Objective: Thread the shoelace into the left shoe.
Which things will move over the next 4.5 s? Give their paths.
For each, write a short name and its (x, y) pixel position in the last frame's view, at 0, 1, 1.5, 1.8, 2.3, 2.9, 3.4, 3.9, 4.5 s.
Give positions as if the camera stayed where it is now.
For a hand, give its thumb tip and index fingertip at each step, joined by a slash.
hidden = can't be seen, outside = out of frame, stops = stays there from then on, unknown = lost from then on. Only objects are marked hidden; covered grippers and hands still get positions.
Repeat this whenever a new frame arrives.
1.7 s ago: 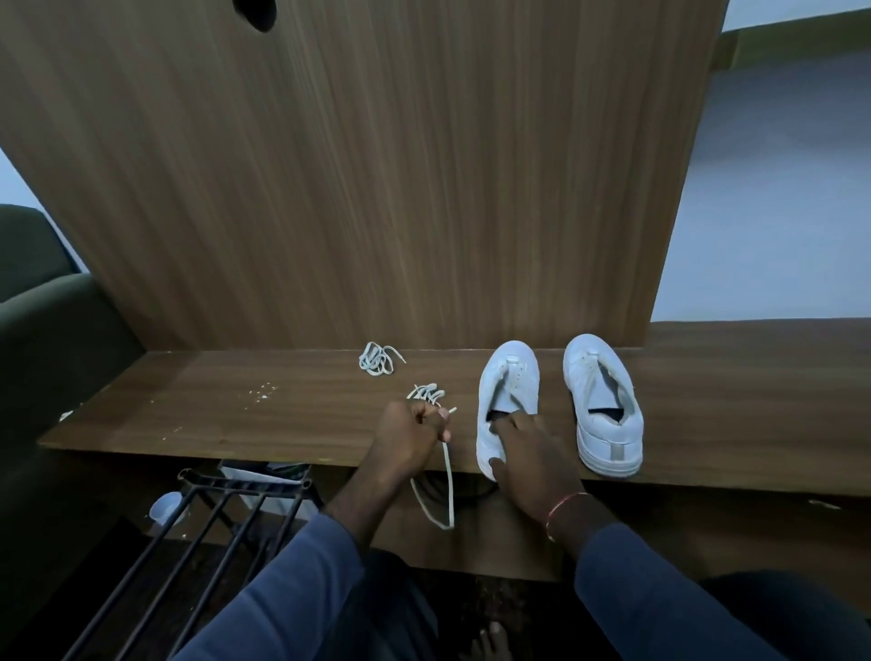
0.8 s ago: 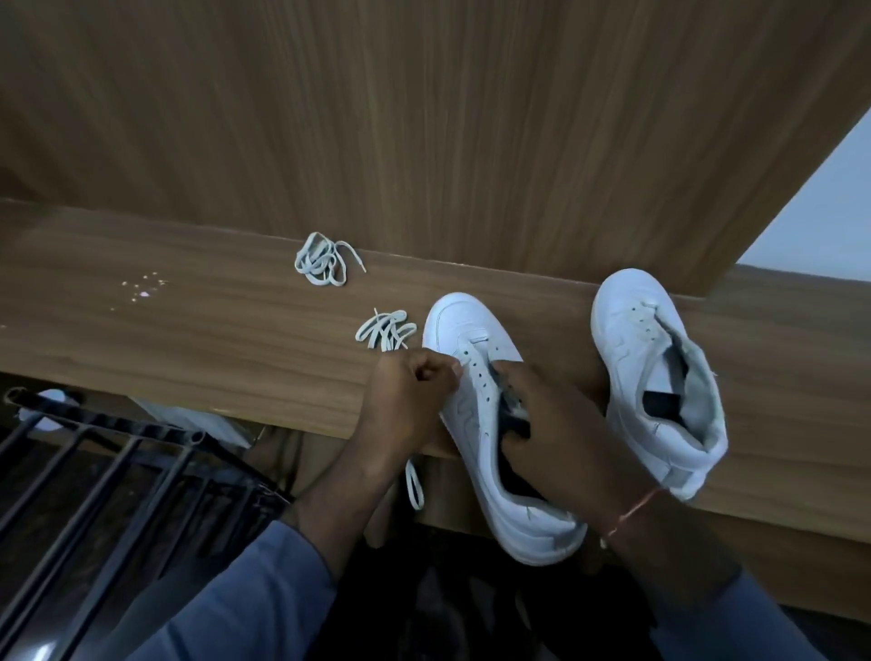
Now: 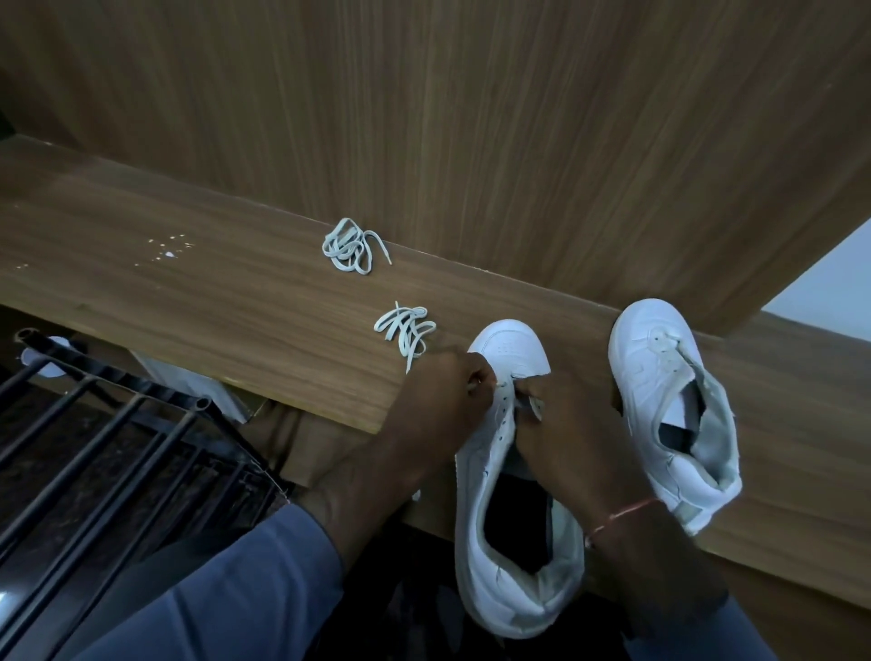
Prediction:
white sneaker: (514, 480) (521, 478) (515, 477) (514, 484) (513, 480) (518, 486) (499, 490) (506, 468) (517, 468)
white shoelace: (407, 334) (408, 340) (403, 342) (407, 344) (441, 456) (402, 349) (397, 350) stops
left hand: (484, 378)/(492, 387) (522, 372)/(498, 379) (524, 397)/(521, 348) (543, 367)/(552, 376) (505, 322)/(512, 336) (520, 384)/(518, 396) (519, 389)/(520, 417) (536, 424)/(523, 399) (540, 400)/(516, 358)
right hand: (508, 394)/(500, 397) (529, 370)/(526, 381) (632, 345)/(628, 350) (567, 362)/(558, 356) (522, 442)/(535, 399) (559, 429)/(526, 394) (546, 405)/(531, 402) (594, 350)/(582, 358) (715, 300)/(716, 293)

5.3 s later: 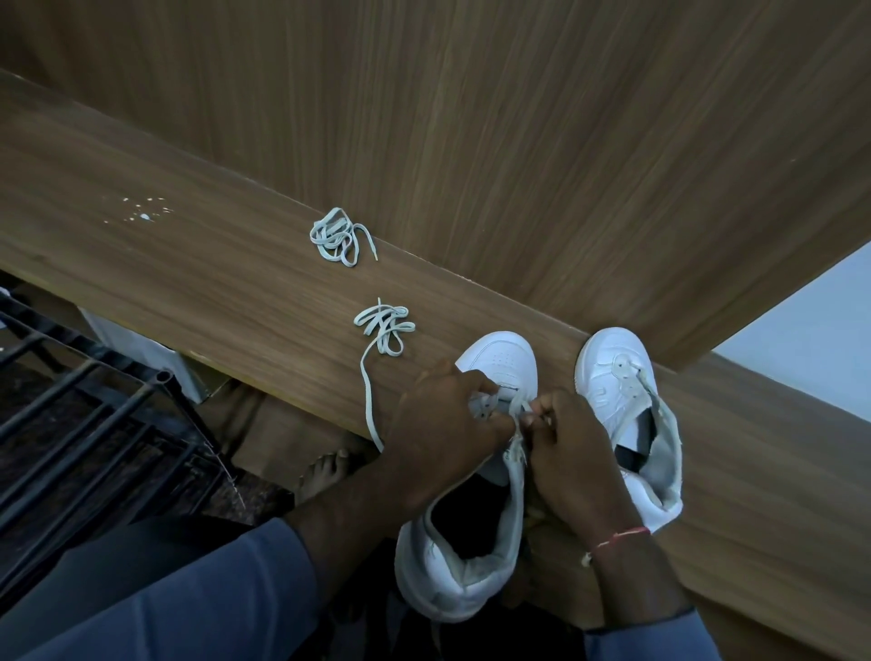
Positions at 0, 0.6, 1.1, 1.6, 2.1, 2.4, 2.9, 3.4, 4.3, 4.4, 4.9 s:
white shoelace: (381, 341) (396, 334) (538, 411) (394, 355) (511, 398) (475, 398) (477, 398) (419, 441) outside outside outside
left hand: (511, 417)/(500, 383) (512, 421)/(503, 389) (512, 417)/(504, 390) (512, 412)/(504, 389) (487, 388)/(483, 382) (383, 348)/(383, 351) (379, 359)/(373, 363) (386, 357)/(385, 327) outside outside unknown
right hand: (530, 415)/(525, 422) (530, 412)/(523, 412) (665, 340)/(653, 364) (528, 413)/(526, 426) (550, 393)/(534, 387) (568, 408)/(574, 424) (579, 417)/(579, 452) (638, 377)/(596, 428) unknown

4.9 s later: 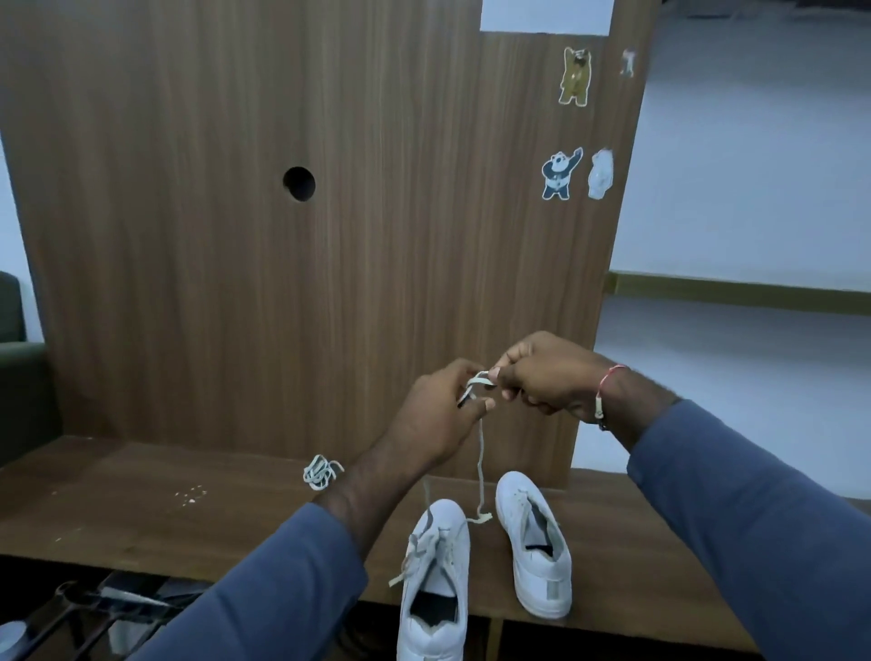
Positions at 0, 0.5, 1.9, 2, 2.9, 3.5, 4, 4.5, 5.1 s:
white shoelace: (479, 457) (468, 435) (482, 386) (477, 383) (475, 274) (461, 247) (463, 232) (482, 214) (452, 201)
left hand: (487, 397)/(485, 382) (471, 335)/(481, 356) (453, 250)/(464, 267) (454, 249)/(469, 274) (475, 116)/(480, 126) (464, 90)/(478, 104) (476, 39)/(477, 63) (440, 1)/(446, 22) outside
right hand: (493, 375)/(493, 392) (484, 322)/(480, 320) (501, 254)/(500, 254) (483, 259)/(482, 261) (503, 126)/(495, 118) (483, 89)/(474, 90) (488, 48)/(483, 47) outside outside

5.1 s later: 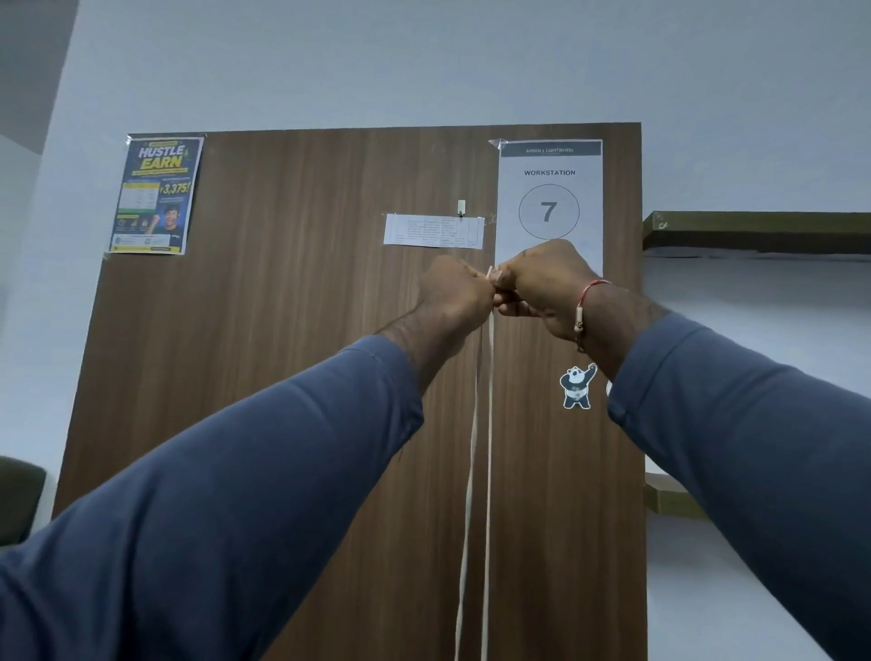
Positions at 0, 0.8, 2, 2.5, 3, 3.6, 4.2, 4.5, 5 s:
white shoelace: (483, 463) (473, 488) (441, 525) outside outside outside outside outside outside
left hand: (484, 283)/(492, 299) (478, 302)/(485, 319) (444, 416)/(443, 423) outside outside outside outside outside outside
right hand: (502, 286)/(492, 290) (494, 298)/(492, 309) (464, 488)/(453, 502) outside outside outside outside outside outside

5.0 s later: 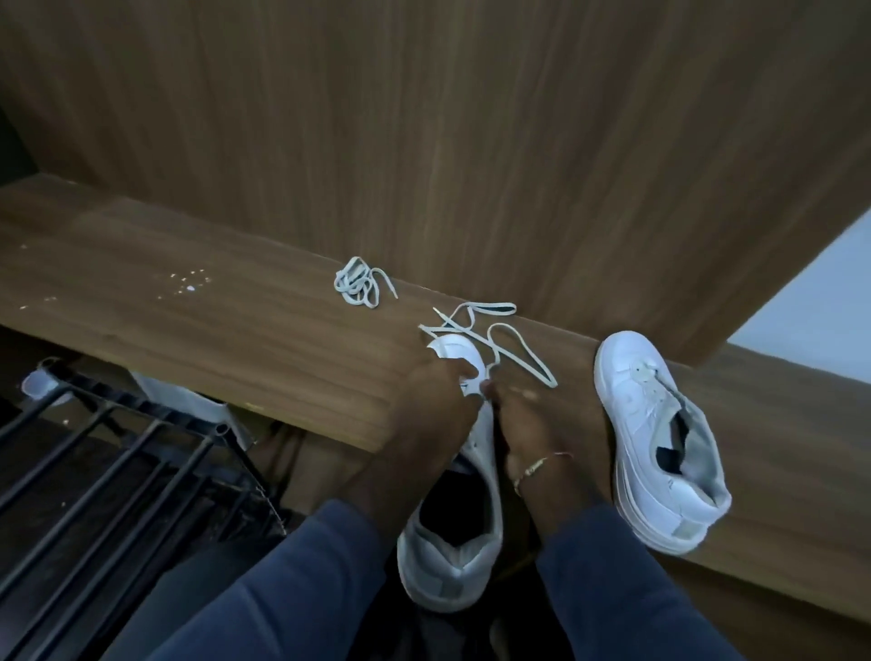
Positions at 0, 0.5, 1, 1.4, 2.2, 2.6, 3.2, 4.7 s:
white shoelace: (486, 341) (485, 339) (509, 384) (473, 400) (510, 424) (517, 408) (551, 420) (434, 377)
left hand: (478, 389)/(472, 362) (491, 395)/(484, 401) (470, 393)/(476, 403) (474, 396)/(480, 405) (482, 394)/(472, 365) (537, 403)/(526, 425) (557, 445)/(564, 429) (359, 311)/(362, 298)
right hand: (480, 385)/(470, 385) (486, 392)/(480, 378) (657, 350)/(647, 359) (497, 403)/(496, 417) (587, 491)/(587, 504) (579, 425)/(574, 439) (583, 416)/(582, 444) (528, 402)/(525, 390)

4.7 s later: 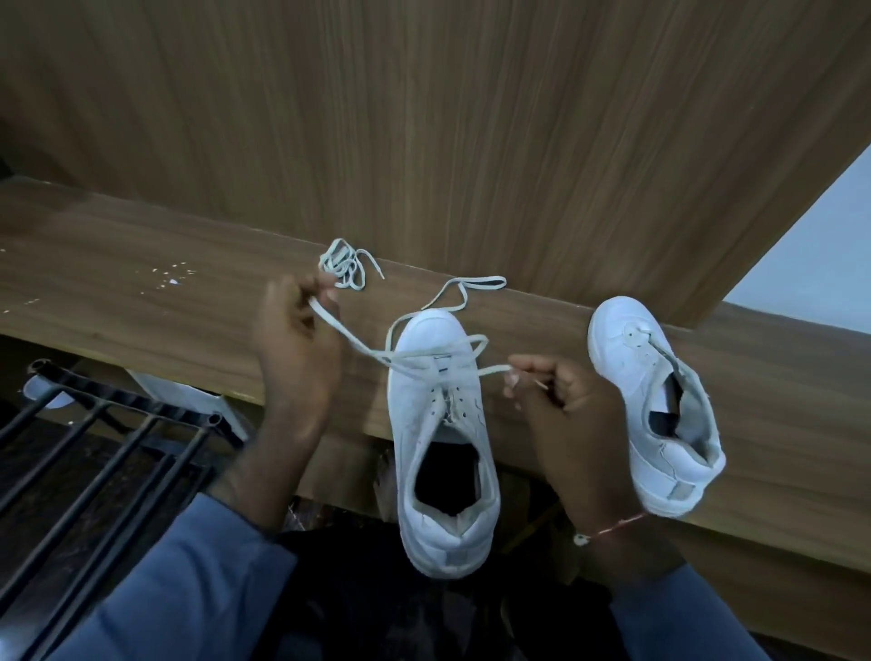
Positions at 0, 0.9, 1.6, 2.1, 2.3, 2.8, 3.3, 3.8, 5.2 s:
white shoelace: (422, 354) (423, 355) (425, 354) (435, 357) (435, 353) (447, 368) (467, 362) (443, 374) (447, 364)
left hand: (332, 290)/(334, 277) (442, 362)/(439, 388) (424, 363)/(415, 384) (436, 367)/(422, 381) (442, 369)/(428, 376) (434, 372)/(406, 370) (429, 371)/(408, 371) (405, 351)/(403, 352) (451, 386)/(435, 347)
right hand: (512, 372)/(506, 360) (437, 378)/(441, 365) (432, 390)/(432, 393) (445, 377)/(440, 384) (447, 366)/(449, 379) (514, 347)/(497, 356) (636, 287)/(638, 287) (495, 399)/(487, 388) (482, 354)/(473, 376)

